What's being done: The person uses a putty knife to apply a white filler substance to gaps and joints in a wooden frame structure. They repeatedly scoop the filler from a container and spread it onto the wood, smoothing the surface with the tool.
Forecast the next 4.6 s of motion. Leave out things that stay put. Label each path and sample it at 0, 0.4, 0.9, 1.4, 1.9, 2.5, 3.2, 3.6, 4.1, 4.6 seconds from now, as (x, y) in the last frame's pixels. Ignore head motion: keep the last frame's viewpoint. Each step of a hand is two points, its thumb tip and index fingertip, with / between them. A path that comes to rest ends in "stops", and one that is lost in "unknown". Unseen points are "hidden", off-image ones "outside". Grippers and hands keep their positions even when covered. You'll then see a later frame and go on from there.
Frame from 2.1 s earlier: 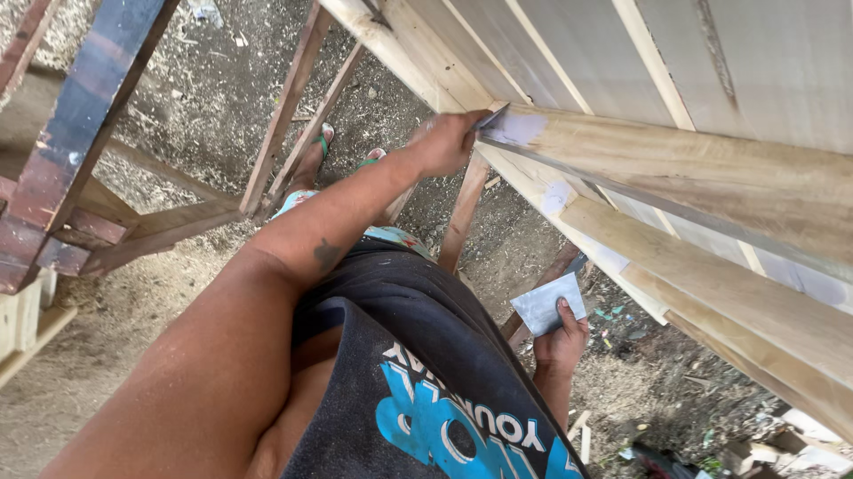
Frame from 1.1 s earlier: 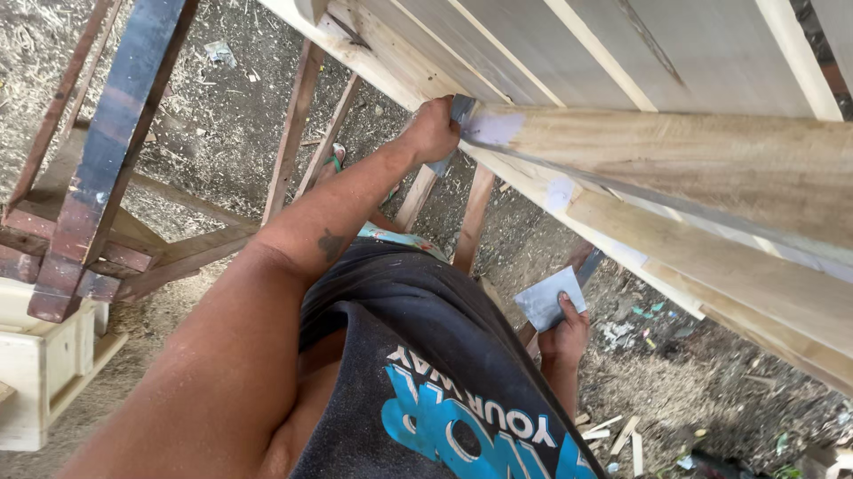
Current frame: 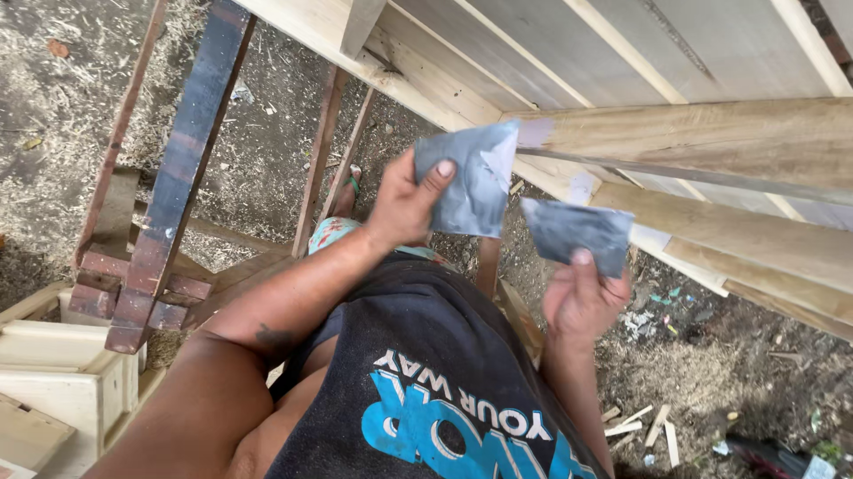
wide metal scraper blade: (467, 180) (446, 159) (508, 191) (508, 273) (484, 287) (468, 198) (423, 197) (439, 209) (489, 181) (490, 196)
narrow metal scraper blade: (577, 236) (513, 233) (483, 271) (597, 296) (636, 292) (517, 170) (523, 181) (502, 180) (507, 205) (537, 224)
left hand: (448, 166)/(458, 147) (422, 147)/(434, 128) (475, 179)/(488, 160) (498, 270)/(498, 229) (471, 285)/(469, 239) (436, 174)/(441, 139) (394, 178)/(393, 129) (427, 197)/(443, 161) (489, 169)/(502, 139) (480, 201)/(487, 167)
right hand: (578, 255)/(596, 247) (518, 222)/(512, 204) (505, 222)/(508, 202) (596, 300)/(606, 300) (607, 312)/(613, 326) (535, 158)/(499, 124) (522, 181)/(535, 158) (522, 182)/(511, 181) (485, 169)/(482, 171) (546, 204)/(552, 198)

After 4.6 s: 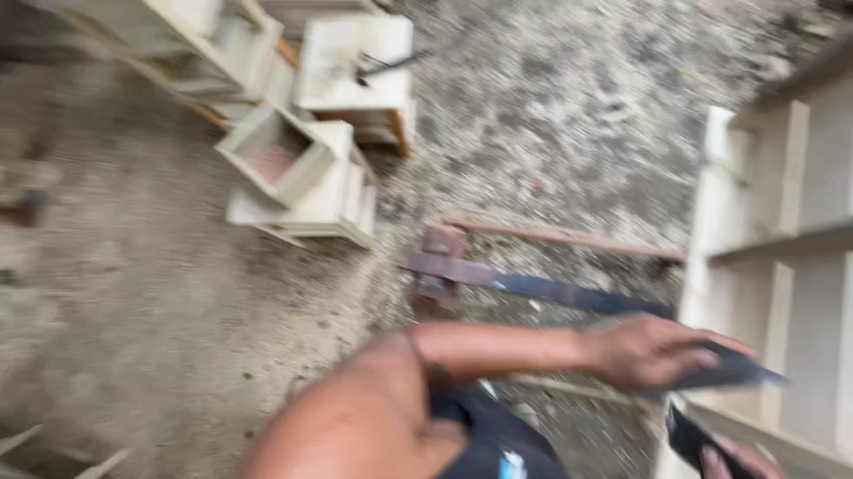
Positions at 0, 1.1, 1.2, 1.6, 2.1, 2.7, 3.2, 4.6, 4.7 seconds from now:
wide metal scraper blade: (713, 371) (603, 287) (598, 296) (518, 315) (512, 307) (506, 304) (485, 306) (743, 383) (745, 382)
narrow metal scraper blade: (704, 443) (743, 432) (751, 409) (754, 418) (773, 471) (759, 468) (714, 429) outside outside
left hand: (703, 362)/(741, 355) (613, 266)/(615, 271) (607, 276)/(606, 282) (526, 297)/(526, 301) (521, 290)/(522, 292) (516, 287)/(517, 289) (495, 290)/(494, 292) (719, 356)/(734, 336) (723, 358)/(739, 336)
right hand: (736, 442)/(748, 444) (753, 433)/(762, 429) (754, 420)/(764, 415) (714, 424)/(738, 414) (750, 478)/(769, 468) outside/(751, 459) (748, 434)/(750, 435) outside outside

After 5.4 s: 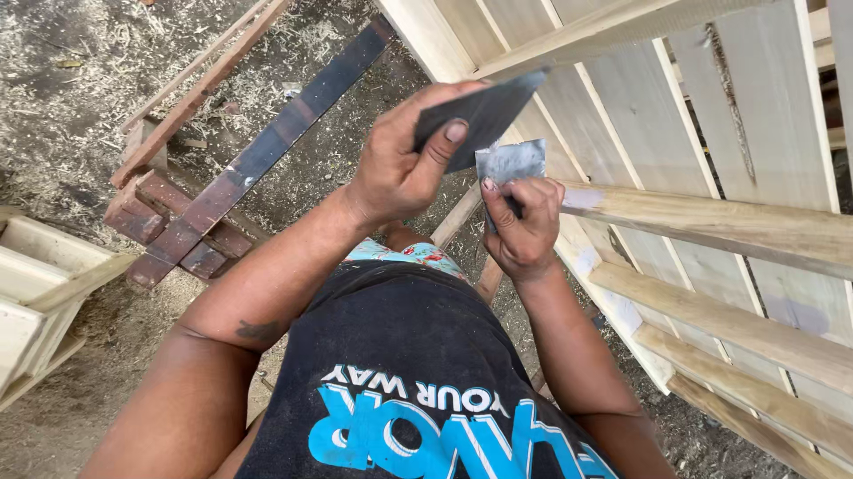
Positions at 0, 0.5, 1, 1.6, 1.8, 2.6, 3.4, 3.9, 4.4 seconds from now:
wide metal scraper blade: (477, 117) (332, 165) (292, 202) (287, 248) (352, 226) (259, 469) outside outside outside
narrow metal scraper blade: (510, 170) (523, 135) (506, 138) (522, 178) (502, 215) (278, 355) outside outside outside
left hand: (460, 130)/(477, 90) (328, 159)/(326, 142) (284, 193)/(282, 182) (266, 240)/(274, 236) (331, 230)/(345, 222) outside/(218, 453) outside outside outside
right hand: (491, 202)/(481, 186) (538, 118)/(540, 111) (514, 121)/(521, 127) (529, 154)/(555, 154) (512, 178)/(504, 178) (301, 343)/(241, 336) outside outside outside

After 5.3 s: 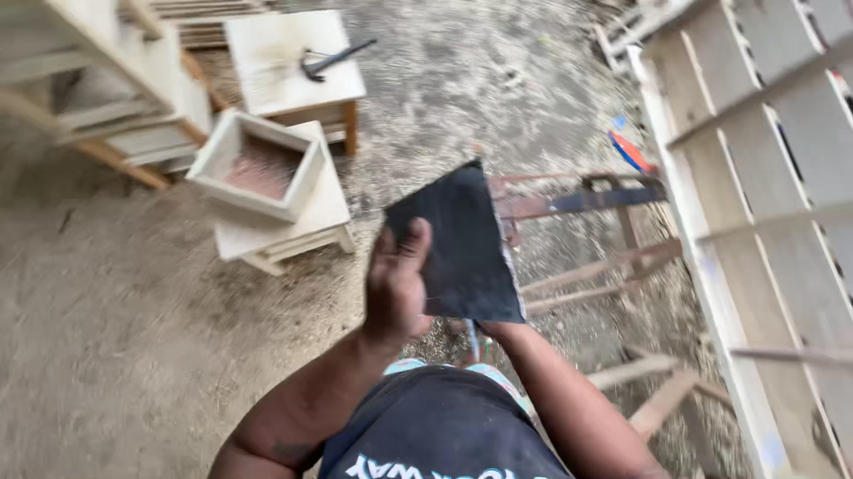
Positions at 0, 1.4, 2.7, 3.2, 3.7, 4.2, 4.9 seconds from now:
wide metal scraper blade: (456, 245) (545, 211) (554, 181) (620, 200) (562, 238) (627, 268) (583, 213)
narrow metal scraper blade: (473, 338) (561, 248) (606, 270) (590, 243) (735, 278) (688, 260) hidden
left hand: (417, 230)/(433, 221) (532, 176)/(549, 167) (517, 178)/(538, 177) (576, 222)/(597, 188) (550, 244)/(564, 223) (588, 279)/(612, 266) (574, 179)/(581, 176)
right hand: (479, 257)/(476, 220) (586, 215)/(594, 197) (587, 275)/(613, 272) (555, 245)/(586, 249) (706, 278)/(733, 282) (672, 262)/(711, 263) (622, 210)/(606, 186)

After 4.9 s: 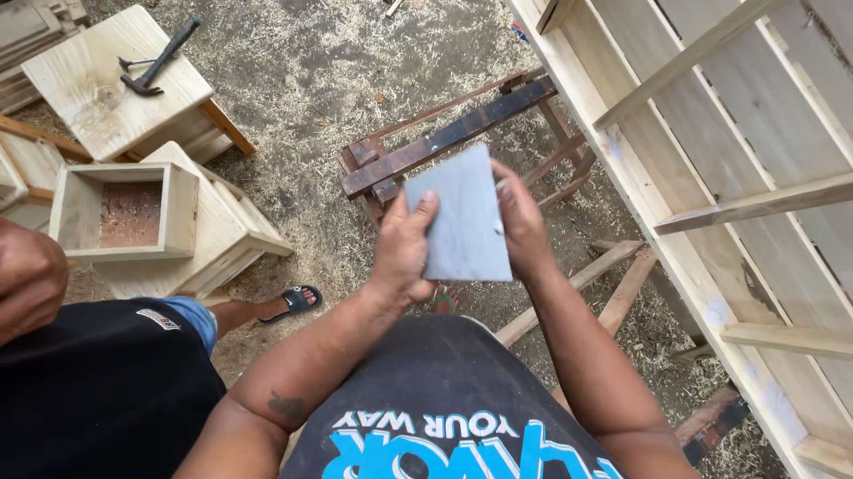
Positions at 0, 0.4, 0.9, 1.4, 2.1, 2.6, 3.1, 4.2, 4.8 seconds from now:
wide metal scraper blade: (458, 217) (490, 228) (459, 163) (432, 145) (434, 86) (446, 67) (662, 6) outside outside
narrow metal scraper blade: hidden hidden (606, 189) (789, 164) (846, 155) (846, 183) outside outside (833, 116)
left hand: (430, 190)/(443, 178) (462, 192)/(475, 174) (414, 142)/(436, 127) (405, 129)/(413, 106) (417, 63)/(428, 55) (439, 37)/(451, 40) outside outside outside
right hand: (490, 202)/(483, 170) (547, 175)/(497, 162) (598, 195)/(610, 192) (802, 165)/(834, 154) outside outside outside outside (846, 114)/outside

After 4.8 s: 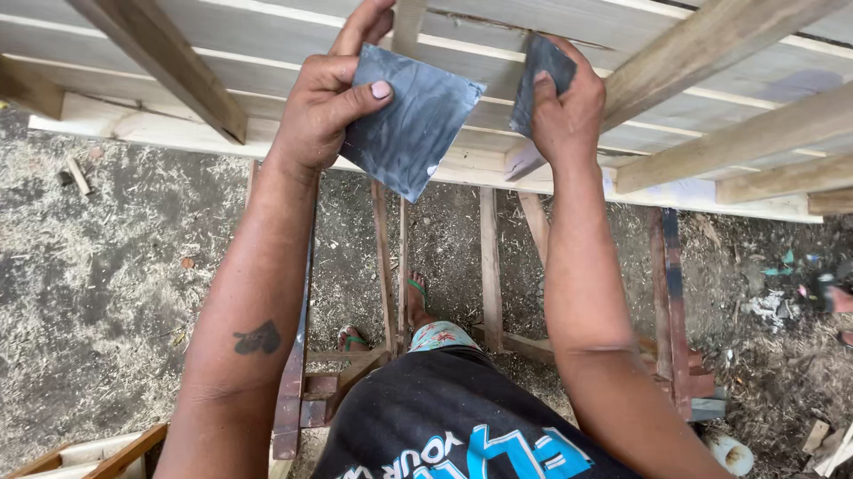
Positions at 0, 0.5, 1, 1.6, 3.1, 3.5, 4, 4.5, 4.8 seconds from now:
wide metal scraper blade: (411, 121) (417, 133) (402, 130) (400, 121) (413, 134) (411, 152) (401, 139) (400, 146) (398, 139)
narrow metal scraper blade: (541, 84) (571, 70) (608, 52) (551, 66) (539, 79) (478, 75) (541, 69) (474, 59) (518, 42)
left hand: (386, 96)/(401, 87) (392, 104)/(405, 94) (374, 103)/(392, 97) (372, 99)/(397, 79) (387, 109)/(402, 105) (391, 120)/(398, 108) (377, 112)/(392, 98) (379, 119)/(395, 108) (378, 119)/(393, 108)
right hand: (548, 78)/(553, 46) (545, 74)/(537, 30) (604, 51)/(615, 23) (547, 61)/(552, 39) (529, 76)/(539, 57) (471, 69)/(483, 34) (525, 68)/(531, 45) (471, 56)/(462, 28) (510, 44)/(510, 24)

